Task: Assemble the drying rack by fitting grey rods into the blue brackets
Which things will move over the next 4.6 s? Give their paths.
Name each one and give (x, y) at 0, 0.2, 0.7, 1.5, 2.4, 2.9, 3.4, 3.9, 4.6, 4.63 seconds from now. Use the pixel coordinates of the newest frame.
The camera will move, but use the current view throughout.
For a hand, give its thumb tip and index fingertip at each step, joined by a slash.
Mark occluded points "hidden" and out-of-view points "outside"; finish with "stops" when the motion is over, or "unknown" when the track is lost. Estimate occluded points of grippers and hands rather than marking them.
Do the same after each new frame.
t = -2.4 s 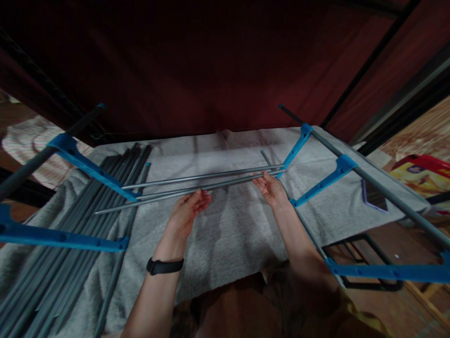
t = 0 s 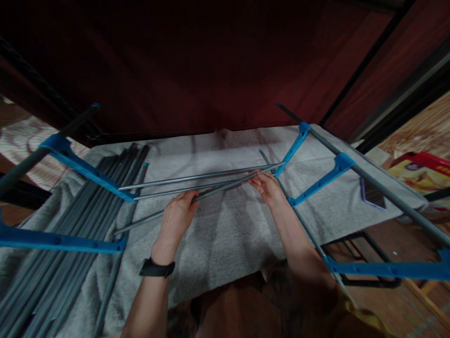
left hand: (197, 203)/(200, 196) (194, 203)/(196, 198) (191, 206)/(192, 202) (192, 206)/(194, 200) (186, 211)/(187, 206) (191, 209)/(192, 203) (193, 206)/(195, 201) (194, 204)/(197, 199) stops

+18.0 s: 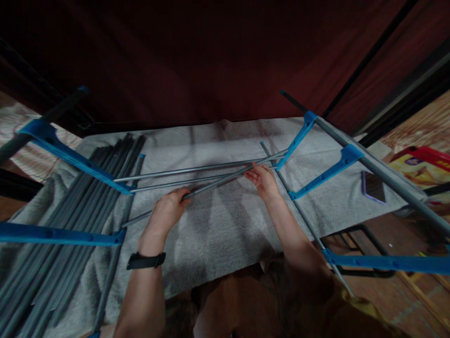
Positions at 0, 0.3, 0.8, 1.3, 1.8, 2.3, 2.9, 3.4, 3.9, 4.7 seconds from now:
grey metal rod: (216, 182) (216, 181) (216, 181) (214, 180) (212, 178) (208, 177) (209, 178) (208, 178) (208, 177) (209, 174)
left hand: (187, 200)/(189, 193) (186, 199)/(187, 193) (184, 198)/(186, 192) (181, 196)/(182, 191) (174, 192)/(174, 189) (166, 192)/(165, 190) (162, 197)/(161, 193) (161, 197)/(161, 194) (158, 195)/(158, 192) (144, 191)/(139, 189)
right hand: (252, 163)/(257, 167) (253, 161)/(259, 168) (255, 160)/(260, 169) (255, 161)/(261, 168) (255, 161)/(260, 167) (254, 162)/(257, 165) (255, 162)/(257, 164) (254, 161)/(258, 166) (255, 158)/(261, 166) (264, 155)/(269, 164)

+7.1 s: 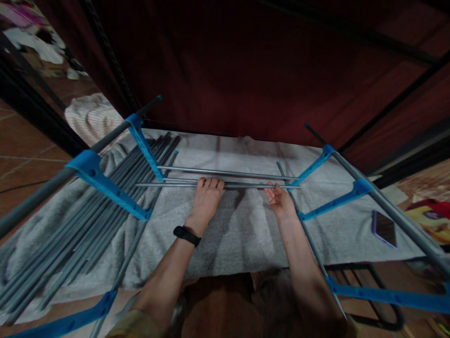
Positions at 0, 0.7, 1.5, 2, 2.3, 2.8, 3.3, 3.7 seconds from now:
grey metal rod: (219, 186) (221, 179) (223, 178) (220, 171) (213, 168) (209, 164) stops
left hand: (217, 189)/(223, 185) (186, 177)/(182, 170) (170, 169)/(144, 166) (192, 159)/(184, 157) (209, 162)/(202, 160) (220, 165)/(214, 163) (205, 158)/(199, 157) (207, 159)/(201, 157)

